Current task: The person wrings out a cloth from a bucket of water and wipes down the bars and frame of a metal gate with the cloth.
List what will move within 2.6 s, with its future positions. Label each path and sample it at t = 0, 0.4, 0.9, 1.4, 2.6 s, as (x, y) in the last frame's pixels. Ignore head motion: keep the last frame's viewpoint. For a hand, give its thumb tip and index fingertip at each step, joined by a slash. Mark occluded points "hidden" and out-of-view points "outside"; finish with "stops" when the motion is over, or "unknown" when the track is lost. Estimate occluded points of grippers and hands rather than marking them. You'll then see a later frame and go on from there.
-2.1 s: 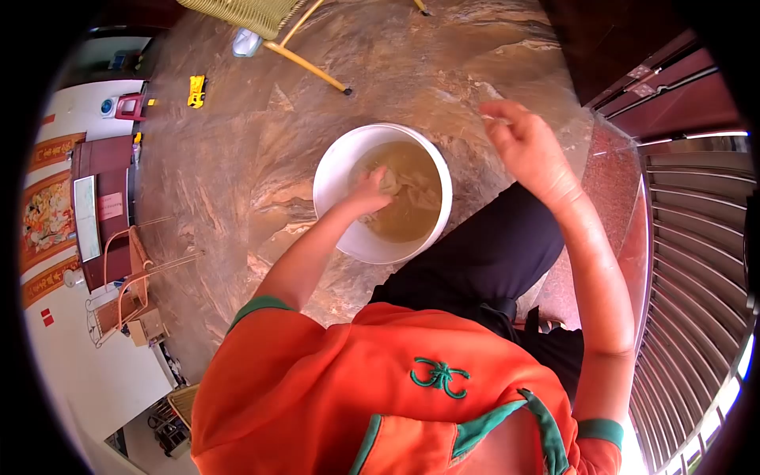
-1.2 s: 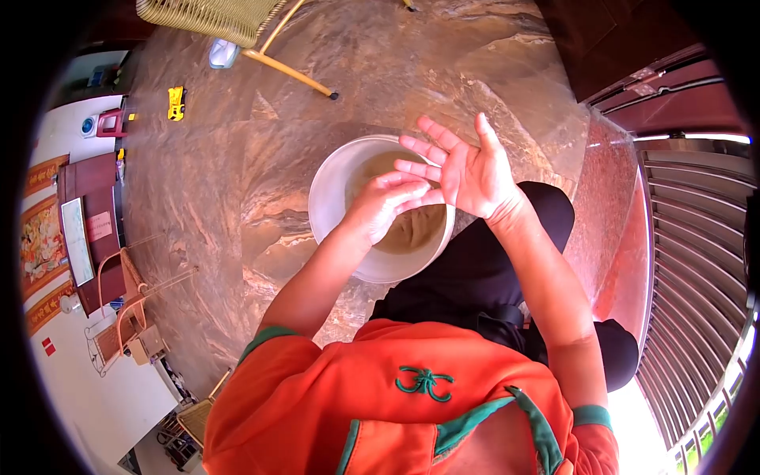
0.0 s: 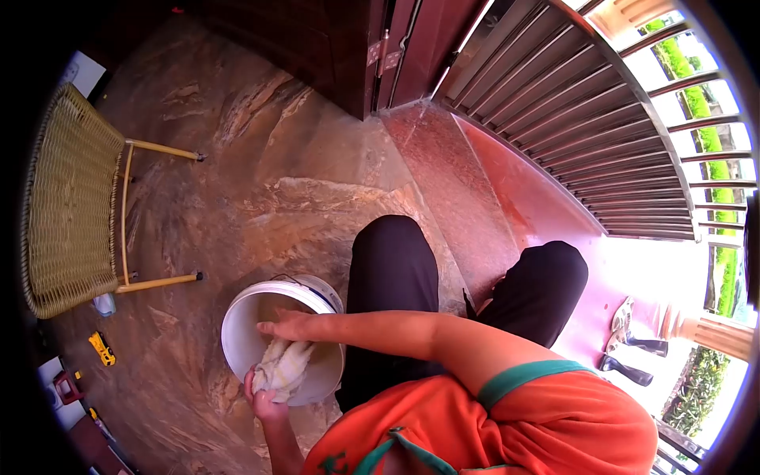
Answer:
off-white cleaning cloth: (283, 366) (280, 352) (267, 341) (278, 342) (264, 356)
left hand: (262, 391)/(250, 365) (251, 346)/(263, 334) (254, 343)/(248, 334) (307, 345)/(271, 329) (235, 332)/(252, 313)
right hand: (259, 328)/(272, 319) (260, 346)/(262, 341) (250, 315)/(262, 302) (271, 339)/(272, 341) (243, 338)/(247, 312)

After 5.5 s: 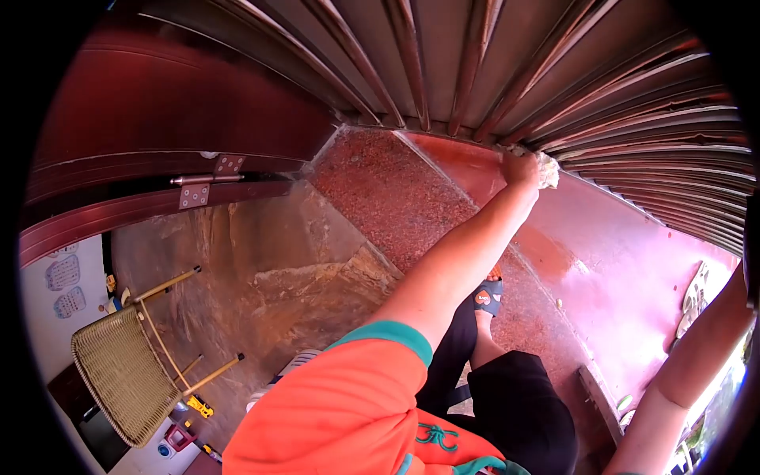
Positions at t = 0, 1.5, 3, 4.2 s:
off-white cleaning cloth: (541, 170) (467, 160) (461, 160) (523, 176)
barred metal gate leaf: (546, 77) (562, 100) (535, 97) (547, 110)
left hand: (524, 158)/(515, 151) (463, 165)/(455, 143) (488, 177)/(480, 153) (521, 185)/(520, 159)

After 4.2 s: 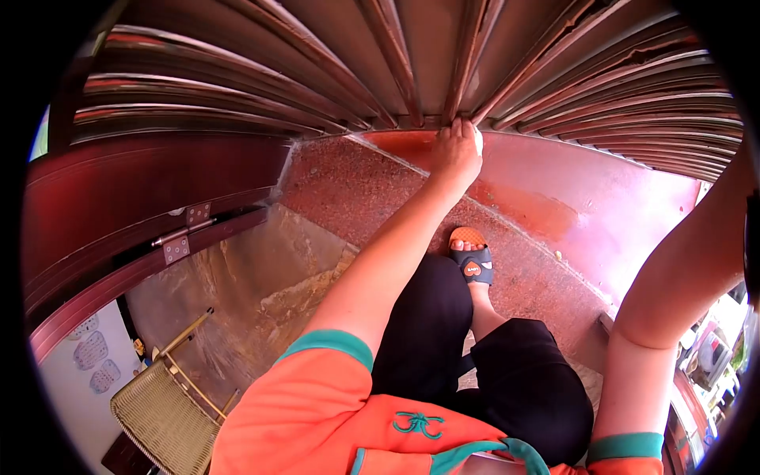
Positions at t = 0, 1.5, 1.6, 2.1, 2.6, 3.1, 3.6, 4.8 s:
off-white cleaning cloth: (474, 138) (462, 148) (461, 152) (464, 159) (545, 207) (511, 163) (473, 130) (543, 153)
barred metal gate leaf: (451, 65) (443, 66) (445, 68) (408, 48) (391, 14) outside outside (388, 2)
left hand: (474, 147)/(465, 122) (492, 152)/(489, 135) (489, 155)/(487, 136) (481, 191)/(473, 178) (541, 245)/(550, 198) unknown

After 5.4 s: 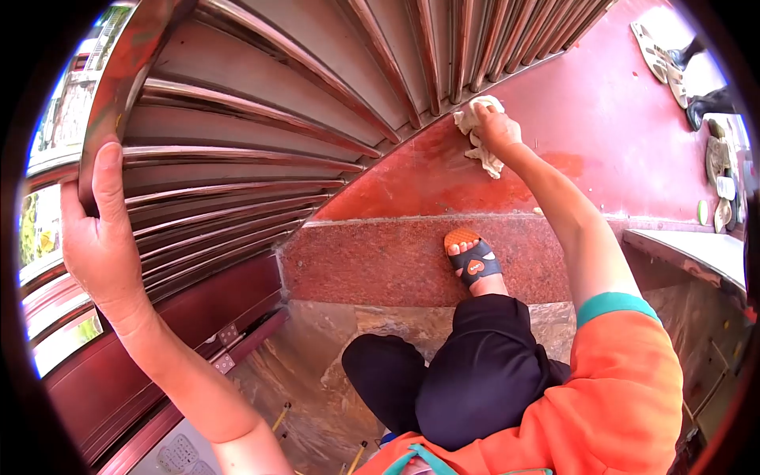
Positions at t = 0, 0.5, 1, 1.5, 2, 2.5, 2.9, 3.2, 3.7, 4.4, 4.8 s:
off-white cleaning cloth: (480, 134) (466, 125) (471, 118) (492, 119) (521, 96) (547, 89) (573, 112) (566, 90) (582, 87) (682, 42) hidden
barred metal gate leaf: (243, 131) (248, 125) (276, 86) (277, 82) (283, 49) (284, 38) (298, 24) (303, 17) (308, 25) (317, 30) (312, 39)
left hand: (111, 147)/(102, 155) (107, 158)/(97, 159) (107, 171)/(94, 181) (101, 182)/(96, 199) (56, 200)/(84, 194) (57, 234)/(63, 220) (59, 228)/(57, 220) (58, 223)/(58, 216) (54, 227)/(55, 222) (60, 221)/(75, 213) (58, 223)/(71, 214)
right hand: (480, 129)/(473, 106) (479, 132)/(470, 112) (486, 127)/(478, 99) (500, 116)/(496, 91) (532, 91)/(532, 67) (562, 77)/(559, 65) (582, 110)/(580, 102) (578, 87)/(576, 69) (593, 84)/(592, 71) unknown

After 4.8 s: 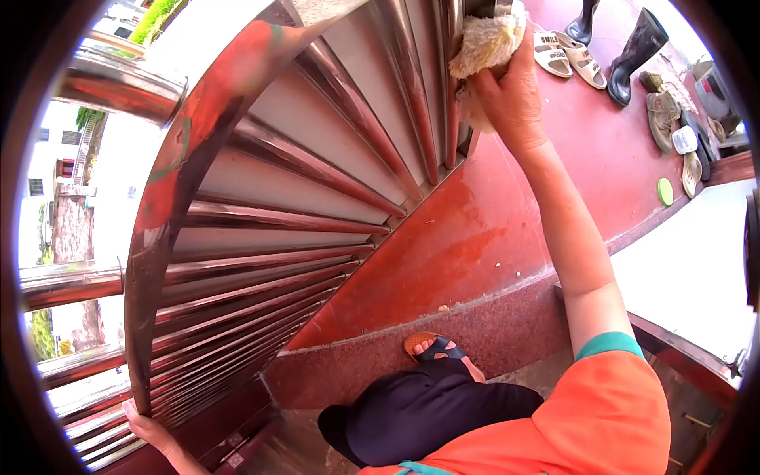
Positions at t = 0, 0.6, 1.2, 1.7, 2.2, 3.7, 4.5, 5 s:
off-white cleaning cloth: (484, 57) (455, 155) (454, 68) (296, 99) (199, 225) (235, 310) (217, 355) (209, 377)
barred metal gate leaf: (226, 220) (227, 205) (220, 203) (194, 253) (185, 275) (179, 345) (166, 384) (161, 403)
left hand: (125, 407)/(126, 396) (128, 411)/(136, 402) (129, 405)/(145, 402) (132, 400)/(142, 393) (131, 401)/(140, 393) (132, 400)/(137, 390) unknown
right hand: (478, 66)/(515, 22) (454, 140)/(460, 131) (451, 60)/(450, 56) (298, 138)/(312, 81) (240, 230)/(185, 189) (238, 307)/(211, 300) unknown

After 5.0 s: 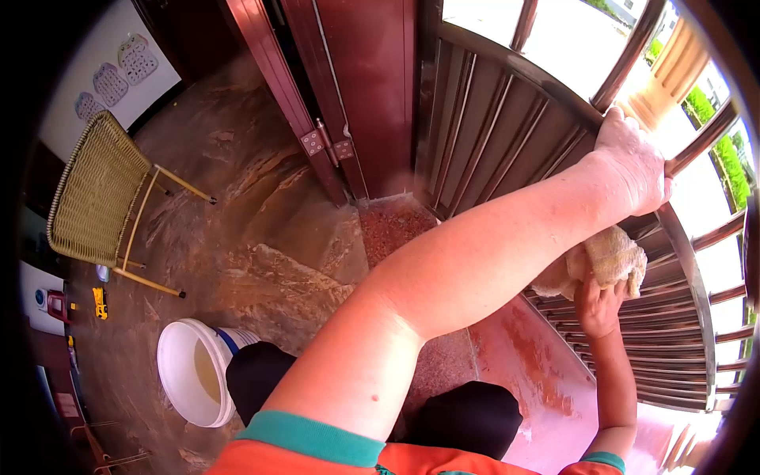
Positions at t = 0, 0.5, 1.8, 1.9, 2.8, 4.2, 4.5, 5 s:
off-white cleaning cloth: (597, 262) (434, 106) (387, 193) (391, 205) (431, 98) hidden hidden hidden
barred metal gate leaf: (617, 178) (597, 164) (534, 173) (533, 179) (637, 295) (668, 358) stops
left hand: (671, 184)/(646, 158) (631, 206)/(645, 188) (605, 217)/(604, 198) (603, 217)/(600, 198) (664, 238)/(644, 193) (627, 432)/(649, 404) unknown
right hand: (584, 273)/(585, 246) (407, 117)/(414, 92) (380, 182)/(374, 164) (394, 204)/(387, 191) (434, 58)/(426, 30) unknown

